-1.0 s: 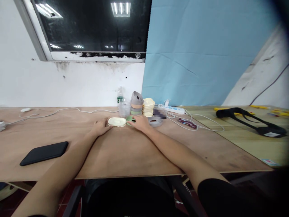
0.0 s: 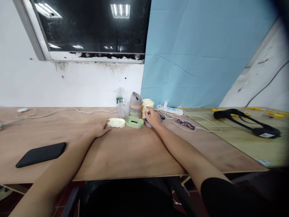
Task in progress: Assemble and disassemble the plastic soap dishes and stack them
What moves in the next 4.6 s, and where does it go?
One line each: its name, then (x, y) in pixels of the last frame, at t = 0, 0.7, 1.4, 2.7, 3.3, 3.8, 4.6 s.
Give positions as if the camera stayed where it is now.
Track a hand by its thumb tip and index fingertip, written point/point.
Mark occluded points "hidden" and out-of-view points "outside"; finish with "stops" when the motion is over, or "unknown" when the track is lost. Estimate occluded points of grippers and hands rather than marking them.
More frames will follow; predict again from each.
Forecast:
cream soap dish base: (118, 126) (122, 135) (121, 138) (121, 138) (121, 138) hidden hidden
green slotted soap dish tray: (135, 122) (131, 122) (127, 119) (120, 128) (121, 134) stops
right hand: (146, 112)/(146, 108) (129, 124)/(128, 121) (127, 126)/(127, 126) (127, 125)/(125, 121) (128, 132)/(123, 127) (124, 108)/(125, 102) (128, 108)/(128, 110)

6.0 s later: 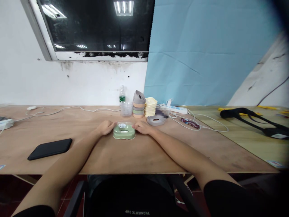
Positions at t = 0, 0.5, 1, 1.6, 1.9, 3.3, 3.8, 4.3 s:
green slotted soap dish tray: (124, 133) (124, 133) (124, 128) (103, 115) (100, 114) (93, 116) stops
clear soap dish lid: (124, 128) (124, 128) (124, 124) (103, 112) (99, 112) (93, 112) stops
cream soap dish base: hidden hidden hidden (151, 100) (151, 100) (150, 100) (156, 97) (125, 117)
left hand: (117, 122)/(111, 130) (118, 123)/(112, 131) (119, 125)/(120, 121) (103, 116)/(99, 114) (103, 118)/(98, 113) (108, 122)/(104, 116) (108, 122)/(104, 116) (120, 124)/(118, 113)
right hand: (131, 126)/(139, 131) (130, 128)/(138, 133) (132, 120)/(135, 127) (131, 125)/(134, 128) (131, 125)/(133, 128) (154, 109)/(156, 103) (157, 107)/(159, 106) (134, 118)/(135, 120)

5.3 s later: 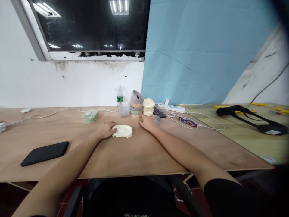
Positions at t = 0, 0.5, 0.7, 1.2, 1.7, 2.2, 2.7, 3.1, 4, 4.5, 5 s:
gray slotted soap dish tray: (155, 120) (133, 116) (122, 119) (120, 126) (122, 128) (122, 129) (122, 131) (121, 130) stops
clear soap dish lid: hidden hidden hidden hidden (124, 106) (124, 106) (124, 106) (124, 106) (120, 105) (120, 123) (119, 126)
left hand: (116, 129)/(118, 126) (119, 126)/(115, 120) (117, 125)/(113, 111) (115, 122)/(112, 115) (116, 122)/(114, 126) (117, 124)/(116, 128) (116, 124)/(114, 131) (115, 123)/(113, 127) (114, 122)/(107, 111) (115, 122)/(114, 116) (115, 121)/(112, 128)
right hand: (141, 121)/(141, 119) (129, 127)/(126, 127) (127, 132)/(123, 133) (128, 133)/(124, 126) (132, 123)/(127, 119) (132, 124)/(126, 122) (132, 125)/(126, 123) (131, 124)/(126, 123) (124, 113)/(127, 111) (129, 119)/(131, 125) (126, 122)/(131, 130)

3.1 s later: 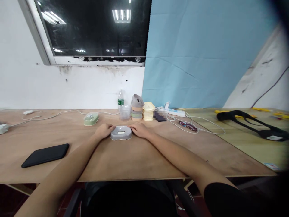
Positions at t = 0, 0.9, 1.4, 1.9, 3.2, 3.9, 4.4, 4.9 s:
gray slotted soap dish tray: (121, 133) (120, 133) (120, 133) (120, 133) (106, 124) (104, 122) (102, 122) (100, 122)
clear soap dish lid: (125, 108) (120, 108) (120, 126) (120, 129) (107, 121) (104, 118) (103, 118) (100, 119)
cream soap dish base: (149, 105) (149, 105) (149, 105) (149, 105) (149, 105) (149, 107) (149, 107) (158, 103)
left hand: (115, 126)/(114, 130) (114, 125)/(107, 114) (116, 125)/(114, 118) (116, 124)/(113, 131) (104, 120)/(103, 118) (105, 123)/(102, 117) (104, 122)/(99, 117) (105, 123)/(98, 119)
right hand: (131, 128)/(126, 126) (124, 117)/(127, 114) (129, 122)/(131, 128) (126, 125)/(131, 133) (125, 126)/(131, 132) (149, 114)/(151, 109) (149, 115)/(150, 111) (155, 110)/(160, 112)

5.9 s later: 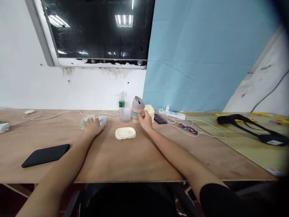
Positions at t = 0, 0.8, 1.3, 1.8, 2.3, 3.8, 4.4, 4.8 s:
gray slotted soap dish tray: (139, 102) (141, 101) (131, 117) (127, 124) (125, 127) (124, 135) stops
clear soap dish lid: (125, 112) (125, 112) (125, 112) (125, 112) (125, 112) (125, 108) (125, 124) (124, 129)
left hand: (105, 124)/(97, 119) (105, 125)/(98, 119) (105, 121)/(98, 116) (118, 128)/(116, 115) (118, 127)/(118, 122) (118, 128)/(116, 122) (117, 126)/(114, 133) (118, 135)/(109, 137)
right hand: (138, 116)/(140, 111) (140, 109)/(144, 108) (138, 123)/(138, 122) (137, 120)/(135, 125) (133, 124)/(131, 120) (129, 117)/(132, 115) (134, 122)/(136, 131) (130, 126)/(129, 128)

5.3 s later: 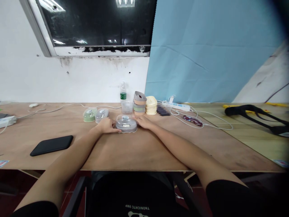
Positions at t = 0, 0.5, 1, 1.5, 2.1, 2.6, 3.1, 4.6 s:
gray slotted soap dish tray: (126, 126) (126, 126) (127, 126) (115, 111) (89, 109) stops
clear soap dish lid: (126, 121) (126, 123) (127, 123) (115, 108) (89, 106) stops
cream soap dish base: (151, 100) (151, 100) (151, 100) (151, 100) (151, 100) (152, 100) (152, 100) (124, 129)
left hand: (121, 131)/(112, 129) (120, 125)/(117, 120) (122, 132)/(122, 118) (114, 118)/(110, 104) (95, 111)/(80, 108) (95, 111)/(79, 108) (96, 108)/(83, 101) (120, 124)/(122, 121)
right hand: (133, 116)/(132, 120) (132, 118)/(135, 124) (132, 118)/(133, 124) (135, 115)/(137, 124) (133, 120)/(137, 125) (149, 108)/(149, 107) (153, 109)/(153, 105) (129, 121)/(135, 126)

